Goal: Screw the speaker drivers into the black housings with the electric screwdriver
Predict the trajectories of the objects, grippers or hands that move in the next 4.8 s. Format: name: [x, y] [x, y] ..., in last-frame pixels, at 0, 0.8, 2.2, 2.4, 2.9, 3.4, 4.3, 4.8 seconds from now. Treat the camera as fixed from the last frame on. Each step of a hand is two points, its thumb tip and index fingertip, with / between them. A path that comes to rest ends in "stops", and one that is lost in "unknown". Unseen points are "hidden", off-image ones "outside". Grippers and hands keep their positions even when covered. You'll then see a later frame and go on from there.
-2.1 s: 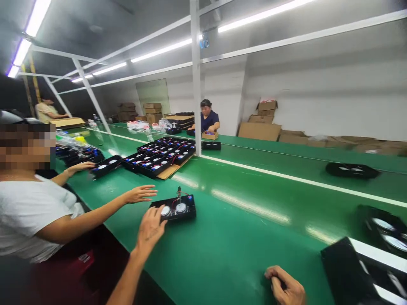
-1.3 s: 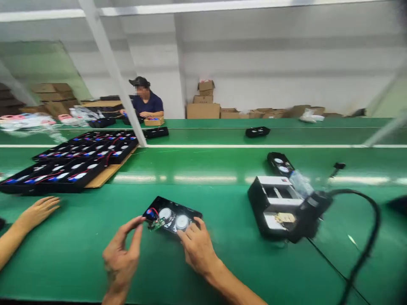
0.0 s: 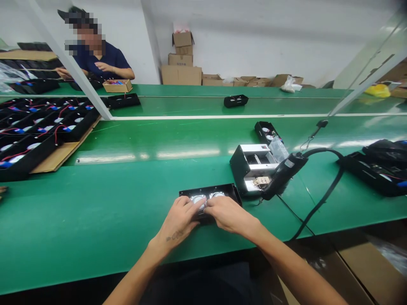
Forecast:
black speaker housing with two drivers: [209, 202] [204, 192] [203, 192] [204, 192] [204, 192] [209, 200] stops
black electric screwdriver: [284, 175] [284, 175] [284, 175] [284, 175] [284, 175] [284, 175] [334, 184] [312, 177]
left hand: [196, 220]/[205, 199] [199, 201]/[203, 178] [201, 199]/[202, 183] [200, 198]/[201, 182] [200, 198]/[201, 184] [200, 216]/[204, 207] [198, 213]/[202, 212] [200, 213]/[203, 213]
right hand: [216, 211]/[211, 217] [205, 200]/[201, 191] [201, 201]/[198, 189] [201, 200]/[198, 188] [200, 200]/[198, 189] [219, 211]/[213, 202] [300, 173]/[305, 173] [276, 173]/[281, 170]

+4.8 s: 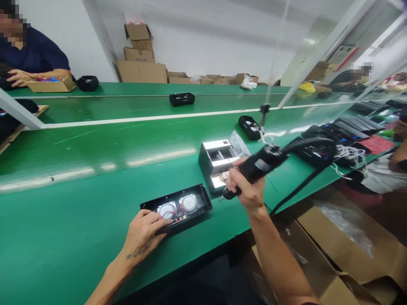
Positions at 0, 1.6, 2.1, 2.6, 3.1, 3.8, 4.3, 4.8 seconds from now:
black electric screwdriver: [254, 169] [245, 185] [250, 166] [205, 188] [264, 161] [202, 193] [188, 194] [181, 210]
left hand: [167, 224]/[171, 222] [170, 224]/[172, 221] [178, 222]/[179, 210] [178, 223]/[179, 210] [177, 220]/[178, 210] [180, 223]/[178, 215] [180, 220]/[176, 220] [174, 218]/[171, 226]
right hand: [229, 169]/[234, 165] [215, 183]/[221, 176] [226, 166]/[231, 162] [176, 197]/[182, 188] [245, 153]/[251, 154] [170, 203]/[177, 192] [161, 204]/[167, 196] [155, 220]/[162, 213]

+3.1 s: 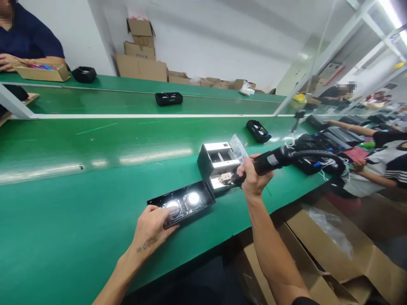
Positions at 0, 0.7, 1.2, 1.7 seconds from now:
black speaker housing with two drivers: [182, 204] [175, 208] [171, 209] [170, 204]
black electric screwdriver: [264, 164] [210, 192] [194, 193] [186, 208]
left hand: [175, 220]/[177, 209] [178, 222]/[177, 214] [179, 220]/[175, 219] [174, 217]/[170, 226]
right hand: [247, 156]/[252, 157] [176, 201]/[183, 191] [166, 202]/[172, 194] [157, 218]/[165, 211]

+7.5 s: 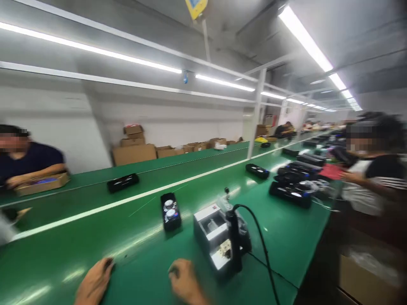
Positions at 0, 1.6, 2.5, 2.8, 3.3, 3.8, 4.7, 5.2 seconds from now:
thin green strip: hidden hidden [273, 236] [273, 236] [273, 236] [276, 231] outside [121, 260]
right hand: [173, 276]/[167, 276] [170, 275]/[168, 280] [169, 275]/[166, 272] [252, 280]/[246, 279] [281, 246]/[283, 250] [285, 243]/[284, 244] [268, 303]/[267, 296] [159, 239]/[160, 239]

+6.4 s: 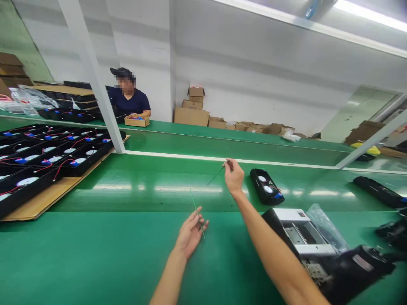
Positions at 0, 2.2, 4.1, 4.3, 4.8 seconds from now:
thin green strip: [198, 213] hidden [213, 234] [204, 227] [208, 231]
thin green strip: [217, 174] hidden [251, 219] stops
left hand: [200, 217]/[200, 209] [204, 220]/[204, 211] [208, 218]/[204, 210] [201, 220]/[195, 213] [197, 220]/[191, 221]

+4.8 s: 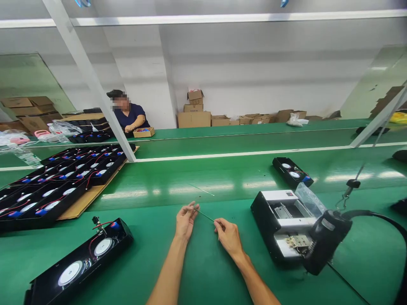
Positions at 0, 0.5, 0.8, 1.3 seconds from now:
left hand: [194, 206]/[190, 208] [188, 202]/[189, 198] [195, 203]/[197, 198] [194, 202]/[195, 202]

